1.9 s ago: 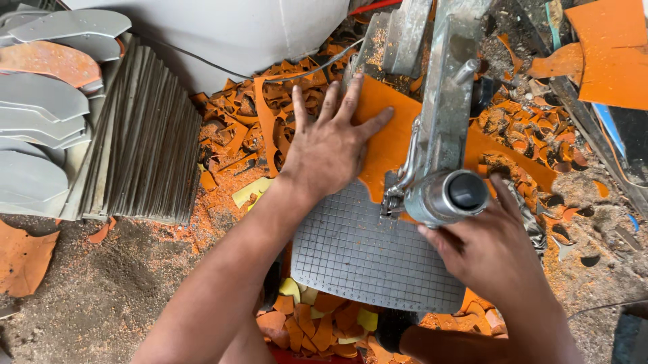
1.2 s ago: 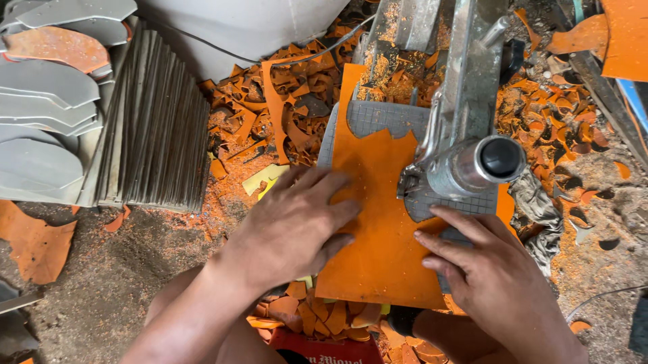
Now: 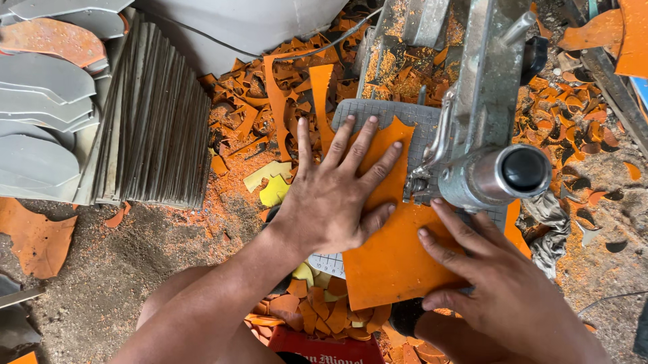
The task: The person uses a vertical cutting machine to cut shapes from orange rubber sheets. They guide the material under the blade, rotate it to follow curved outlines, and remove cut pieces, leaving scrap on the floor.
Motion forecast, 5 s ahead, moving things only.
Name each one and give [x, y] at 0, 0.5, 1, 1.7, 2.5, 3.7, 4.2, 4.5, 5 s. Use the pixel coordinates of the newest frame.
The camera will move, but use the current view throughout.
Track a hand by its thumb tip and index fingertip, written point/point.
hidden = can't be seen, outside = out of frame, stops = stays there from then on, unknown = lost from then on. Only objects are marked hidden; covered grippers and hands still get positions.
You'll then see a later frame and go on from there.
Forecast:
large orange rubber sheet: [395, 227] [416, 234] [426, 230] [424, 224] [417, 219] [417, 212] [414, 211] [415, 177] [412, 158]
left hand: [395, 206]/[398, 143] [392, 204]/[381, 143] [388, 198]/[367, 147] [369, 206]/[359, 155] [358, 242]/[362, 188] [343, 254]/[372, 229] [345, 239]/[376, 220] [349, 233]/[377, 213] [347, 229]/[383, 205]
right hand: [427, 309]/[425, 239] [465, 282]/[452, 217] [475, 264]/[473, 201] [430, 277]/[439, 225] [476, 249]/[472, 204] [386, 290]/[442, 234] [393, 274]/[438, 225] [392, 266]/[437, 217] [397, 259]/[436, 209]

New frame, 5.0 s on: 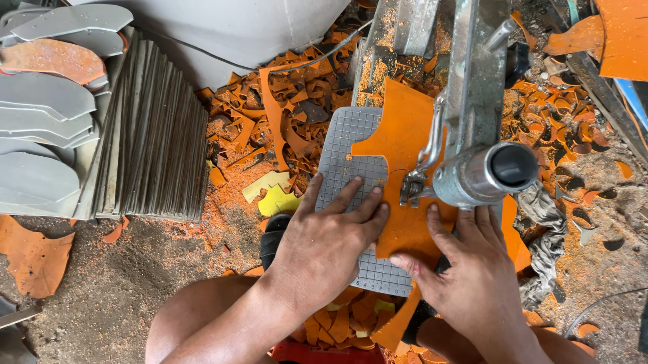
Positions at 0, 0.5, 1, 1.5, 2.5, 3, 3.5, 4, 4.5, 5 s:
large orange rubber sheet: [405, 162] [403, 149] [401, 142] [395, 136] [368, 130] [352, 131] [344, 130] [342, 145] [351, 181] [346, 204]
left hand: [345, 234]/[379, 209] [354, 233]/[384, 197] [363, 224]/[385, 187] [375, 220]/[386, 182] [361, 208]/[367, 182] [368, 205]/[358, 191] [376, 206]/[355, 186] [375, 213]/[353, 188] [369, 235]/[377, 171] [387, 238]/[369, 178]
right hand: [395, 262]/[431, 212] [401, 253]/[428, 201] [407, 244]/[435, 201] [409, 234]/[449, 204] [449, 199]/[441, 193] [451, 177]/[459, 154] [475, 189]/[485, 172] [451, 159]/[465, 147] [441, 140]/[452, 136] [428, 234]/[433, 218]

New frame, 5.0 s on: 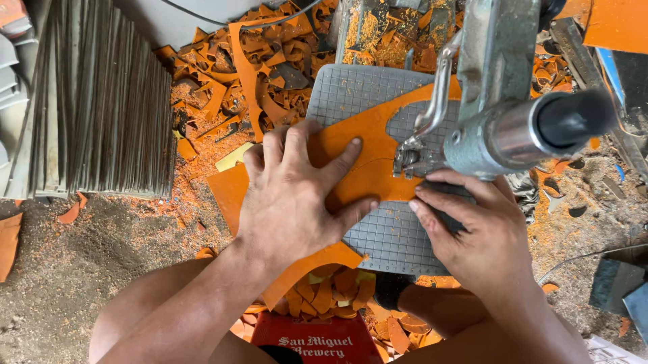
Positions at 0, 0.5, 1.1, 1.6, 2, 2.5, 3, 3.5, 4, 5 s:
large orange rubber sheet: [329, 177] [331, 172] [334, 164] [333, 154] [333, 151] [327, 137] [285, 155] [373, 229] [458, 186] [419, 135]
left hand: [373, 212]/[354, 148] [374, 203]/[354, 136] [372, 195]/[355, 126] [371, 187]/[355, 118] [374, 183]/[357, 113] [357, 143]/[329, 56] [277, 97]/[274, 91] [316, 286]/[301, 290] [345, 203]/[372, 196] [366, 248]/[371, 194]
right hand: [416, 208]/[422, 190] [415, 198]/[420, 180] [414, 189]/[416, 174] [415, 182]/[419, 172] [414, 178]/[426, 166] [419, 183]/[429, 176] [353, 277]/[367, 222] [372, 300]/[390, 231] [452, 233]/[462, 178] [439, 227]/[433, 154]

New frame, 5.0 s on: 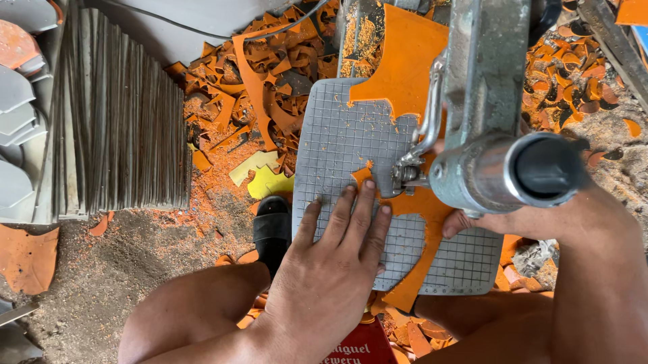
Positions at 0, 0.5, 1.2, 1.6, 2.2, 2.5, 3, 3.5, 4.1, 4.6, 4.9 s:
large orange rubber sheet: [425, 142] [427, 134] [433, 130] [438, 131] [451, 177] [496, 163] [523, 168] [503, 206] [436, 259] stops
curved orange rubber scrap strip: hidden hidden hidden hidden hidden hidden [378, 199] [312, 64] hidden hidden hidden
left hand: [372, 263]/[375, 207] [367, 254]/[376, 201] [384, 242]/[374, 191] [373, 228]/[370, 185] [352, 201]/[373, 167] [351, 184]/[379, 155] [352, 176]/[382, 142] [359, 152]/[331, 88] [389, 249]/[370, 189] [400, 253]/[373, 188] [402, 253]/[375, 189]
right hand: [452, 236]/[443, 159] [454, 227]/[449, 160] [438, 221]/[439, 151] [433, 217]/[451, 172] [415, 230]/[439, 168] [400, 228]/[435, 167] [395, 208]/[445, 145] [421, 243]/[463, 176] [409, 263]/[438, 208] [426, 244]/[430, 201] [425, 240]/[431, 200]

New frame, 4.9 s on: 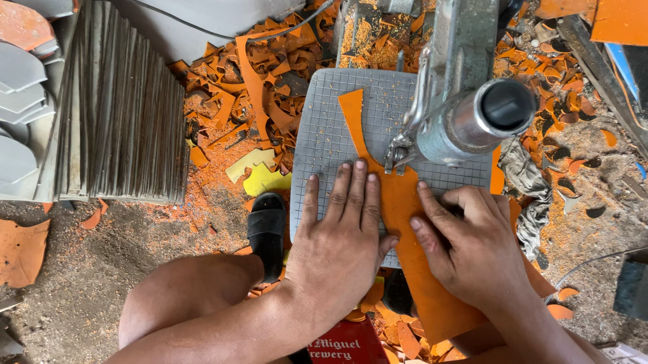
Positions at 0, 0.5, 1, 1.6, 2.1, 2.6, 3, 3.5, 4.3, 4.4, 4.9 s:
large orange rubber sheet: [420, 243] [421, 239] [421, 233] [424, 228] [422, 221] [429, 224] [425, 216] [422, 207] [417, 202] [416, 199] [409, 206]
left hand: [393, 237]/[369, 177] [395, 229]/[370, 170] [392, 212]/[371, 160] [392, 197]/[373, 146] [389, 185]/[375, 133] [394, 228]/[370, 166] [396, 230]/[374, 163] [386, 218]/[377, 152] [377, 187]/[382, 133] [376, 183]/[383, 131] [377, 175]/[387, 124]
right hand: [415, 227]/[421, 189] [415, 215]/[418, 186] [417, 207]/[420, 178] [418, 192]/[421, 167] [420, 183]/[422, 164] [414, 334]/[407, 240] [389, 322]/[418, 237] [371, 303]/[413, 235] [363, 293]/[405, 224] [354, 289]/[400, 219] [336, 275]/[400, 227]

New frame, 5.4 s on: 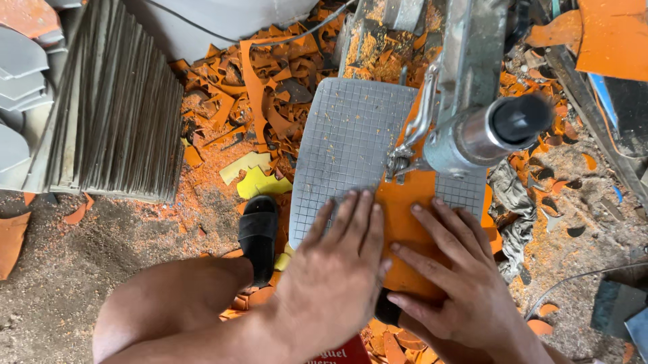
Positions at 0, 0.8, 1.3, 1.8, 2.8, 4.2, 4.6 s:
large orange rubber sheet: [410, 220] [391, 212] [382, 210] [361, 204] [378, 175] [375, 136] [328, 188]
left hand: [380, 260]/[371, 206] [339, 263]/[367, 196] [319, 238]/[368, 182] [302, 190]/[326, 140] [368, 196]/[376, 147] [370, 141]/[380, 94] [331, 218]/[332, 131]
right hand: [392, 299]/[399, 250] [352, 274]/[378, 235] [332, 270]/[382, 228] [352, 299]/[381, 250] [413, 213]/[420, 191] [443, 179]/[446, 164] [417, 295]/[429, 268]

